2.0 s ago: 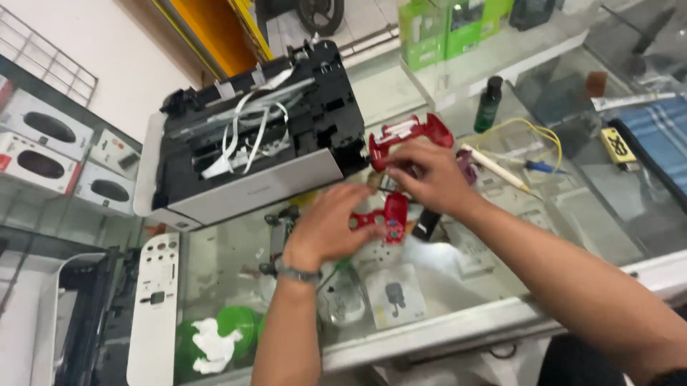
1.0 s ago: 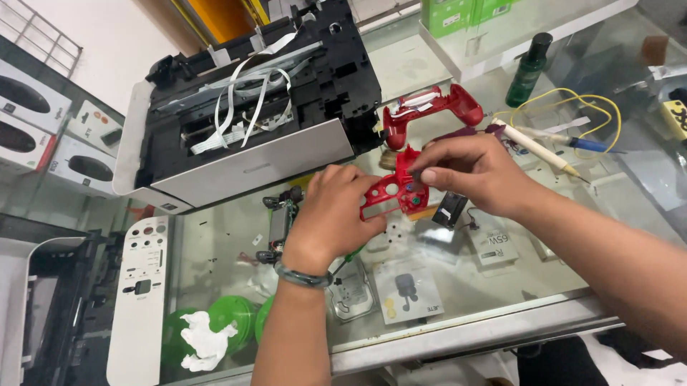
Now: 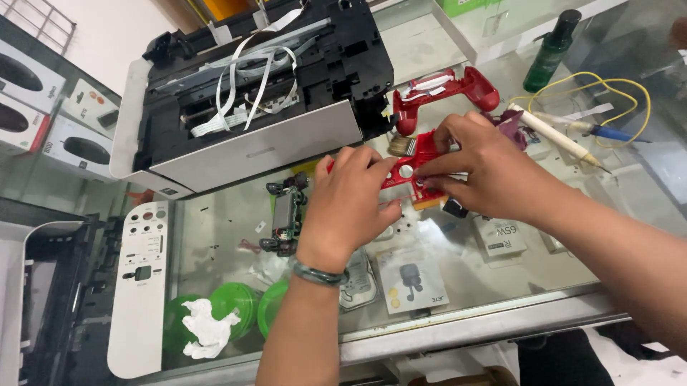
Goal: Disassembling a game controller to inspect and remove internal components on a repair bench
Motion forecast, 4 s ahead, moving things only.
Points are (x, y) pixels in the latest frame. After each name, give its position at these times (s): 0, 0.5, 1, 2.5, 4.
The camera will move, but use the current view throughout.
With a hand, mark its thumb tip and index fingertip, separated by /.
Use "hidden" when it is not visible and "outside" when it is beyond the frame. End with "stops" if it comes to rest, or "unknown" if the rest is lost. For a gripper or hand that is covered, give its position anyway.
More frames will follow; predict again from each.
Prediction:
red controller front shell: (399, 174) (400, 175) (399, 174) (395, 167) (441, 119)
small purple controller button: hidden hidden hidden (417, 169) (471, 125)
left hand: (397, 206)/(394, 165) (398, 206)/(395, 165) (398, 206)/(395, 163) (393, 193)/(390, 149) (314, 161)/(323, 146)
right hand: (424, 180)/(419, 173) (430, 183)/(425, 177) (429, 184)/(423, 179) (439, 135)/(428, 109) (498, 90)/(488, 71)

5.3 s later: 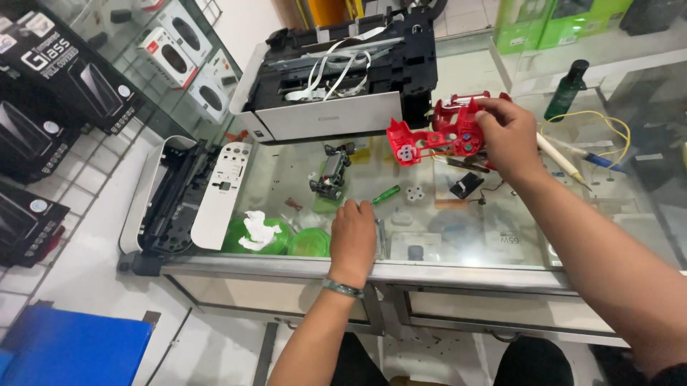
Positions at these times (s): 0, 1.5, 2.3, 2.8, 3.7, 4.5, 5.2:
red controller front shell: (438, 139) (442, 126) (443, 121) (427, 130) (410, 147) (411, 143) (441, 174)
translucent rubber button pad: (415, 193) hidden (410, 192) (374, 134) (389, 133) (388, 129) hidden
small purple controller button: (458, 144) (463, 135) (467, 132) (450, 143) (438, 154) (436, 148) hidden
small round home button: (509, 189) (509, 189) (509, 189) hidden hidden hidden (459, 173)
left hand: (366, 217)/(365, 215) (412, 176)/(419, 173) (411, 197)/(415, 188) (375, 134)/(370, 128) (363, 114)/(391, 135) (356, 113)/(384, 130) (407, 133)/(424, 163)
right hand: (479, 116)/(475, 102) (485, 110)/(482, 98) (491, 105)/(488, 93) (476, 116)/(474, 102) (454, 123)/(452, 114) (514, 189)/(528, 192) (451, 183)/(455, 175)

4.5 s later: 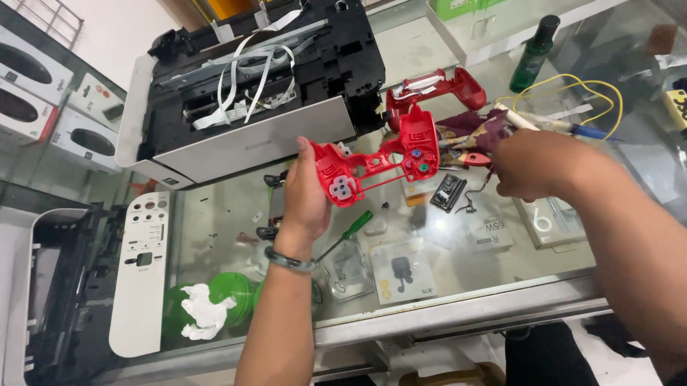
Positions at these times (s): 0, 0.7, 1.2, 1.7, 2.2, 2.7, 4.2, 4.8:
red controller front shell: (378, 163) (428, 200) (433, 199) (431, 197) (428, 197) (438, 196) (395, 175) (392, 172)
translucent rubber button pad: (343, 149) hidden hidden hidden hidden (401, 172) (448, 157) (440, 164)
small purple controller button: (411, 164) hidden hidden hidden hidden (469, 211) (428, 182) (425, 177)
small round home button: hidden (449, 192) hidden hidden hidden (429, 193) (390, 172) (388, 168)
left hand: (298, 142)/(340, 152) (372, 156)/(401, 187) (382, 160)/(405, 196) (373, 158)/(410, 182) (372, 157)/(407, 181) (361, 155)/(399, 180) (317, 147)/(362, 164) (315, 145)/(359, 162)
right hand: (509, 190)/(525, 190) (443, 210)/(446, 199) (448, 204)/(450, 195) (462, 185)/(447, 196) (467, 190)/(440, 195) (518, 87)/(486, 90) (466, 155)/(462, 143) (454, 160)/(441, 145)

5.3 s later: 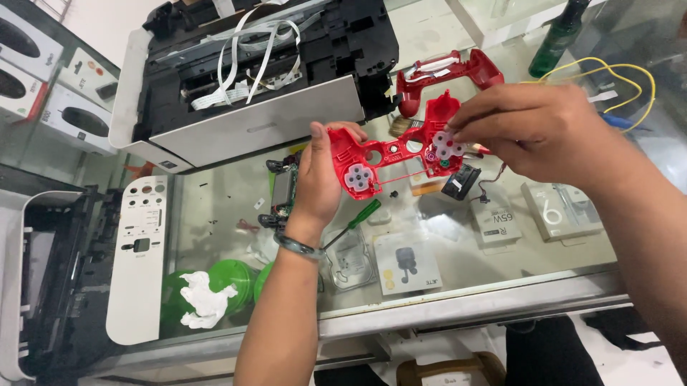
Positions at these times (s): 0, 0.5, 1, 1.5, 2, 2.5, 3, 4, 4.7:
translucent rubber button pad: (447, 145) (447, 148) (442, 149) (442, 154) (441, 147) (440, 144) (438, 148) (436, 134) (434, 148)
right hand: (474, 123)/(458, 143) (474, 128)/(456, 139) (461, 147)/(457, 143) (462, 159)/(454, 154) (449, 163)/(449, 156) (452, 155)/(449, 139) (445, 169)/(445, 152) (451, 140)/(447, 139) (455, 161)/(443, 164)

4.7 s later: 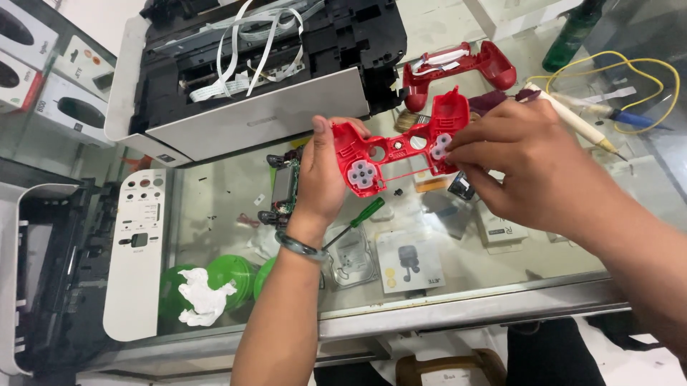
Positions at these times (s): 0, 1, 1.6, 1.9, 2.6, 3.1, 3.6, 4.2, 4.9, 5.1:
red controller front shell: (399, 148) (390, 144) (382, 142) (389, 147) stops
translucent rubber button pad: (441, 147) (432, 143) (427, 136) (440, 142) (438, 142) (440, 139) (439, 138) (437, 137) (439, 132) (441, 133)
small round home button: (397, 145) (389, 141) (380, 139) (388, 143) stops
left hand: (315, 119)/(363, 137) (301, 118)/(352, 135) (288, 117)/(342, 137) (299, 120)/(351, 139) (296, 120)/(349, 141) (291, 121)/(346, 140) (291, 121)/(346, 140) (293, 122)/(346, 140) (287, 134)/(344, 144) (292, 139)/(349, 145)
right hand: (463, 161)/(449, 164) (444, 168)/(434, 151) (437, 158)/(433, 139) (440, 160)/(430, 135) (440, 172)/(442, 147) (437, 171)/(455, 141) (440, 159)/(452, 146) (444, 157)/(448, 148) (450, 143)/(449, 130) (452, 143)/(444, 117)

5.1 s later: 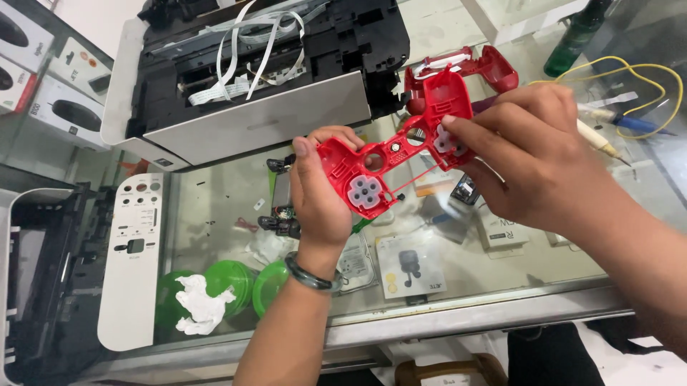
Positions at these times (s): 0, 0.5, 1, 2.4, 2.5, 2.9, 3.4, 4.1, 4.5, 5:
red controller front shell: (395, 150) (406, 156) (395, 148) (449, 200) (453, 207) (473, 217) (476, 215) (485, 230) (491, 242) (497, 252)
translucent rubber button pad: (448, 139) (454, 143) (442, 125) (438, 146) (440, 155) (444, 166) (446, 168) (450, 186) (455, 194) (465, 203)
small round home button: (395, 147) (405, 153) (393, 144) (443, 197) (448, 206) (468, 217) (473, 214) (481, 231) (488, 243) (493, 253)
left hand: (296, 145)/(353, 151) (307, 169)/(364, 166) (306, 158)/(355, 157) (402, 165)/(408, 129) (417, 176)/(412, 122) (442, 205)/(440, 139) (451, 206)/(447, 143) (451, 231)/(449, 196) (446, 228)/(449, 211) (449, 227)/(457, 219)
right hand: (458, 149)/(451, 123) (461, 139)/(454, 131) (461, 136)/(450, 103) (455, 159)/(426, 141) (461, 167)/(422, 135) (462, 171)/(434, 152) (460, 170)/(433, 153) (458, 190)/(436, 181) (458, 201)/(440, 193) (472, 180)/(451, 193)

